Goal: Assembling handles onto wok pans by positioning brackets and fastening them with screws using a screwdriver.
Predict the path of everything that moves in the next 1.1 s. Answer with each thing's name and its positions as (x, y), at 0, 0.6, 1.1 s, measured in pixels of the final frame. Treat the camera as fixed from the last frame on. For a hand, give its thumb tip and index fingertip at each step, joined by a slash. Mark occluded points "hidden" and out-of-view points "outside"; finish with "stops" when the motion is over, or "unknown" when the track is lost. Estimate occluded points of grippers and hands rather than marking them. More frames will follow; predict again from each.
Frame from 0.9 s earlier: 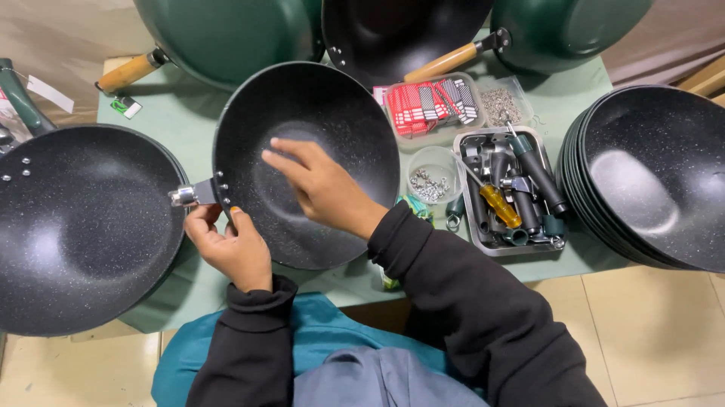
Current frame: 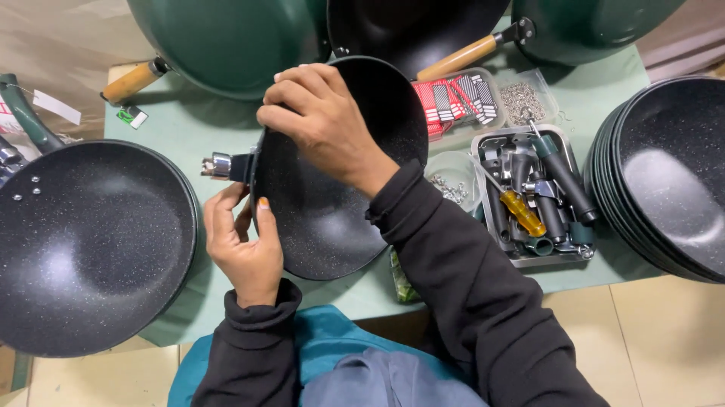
black speckled wok with metal handle bracket: (338, 170) (323, 180) (328, 187)
left hand: (258, 201)/(247, 186) (232, 212)/(223, 197) (239, 215)/(210, 192)
right hand: (272, 102)/(267, 118) (335, 77)/(330, 80) (403, 114)/(403, 111)

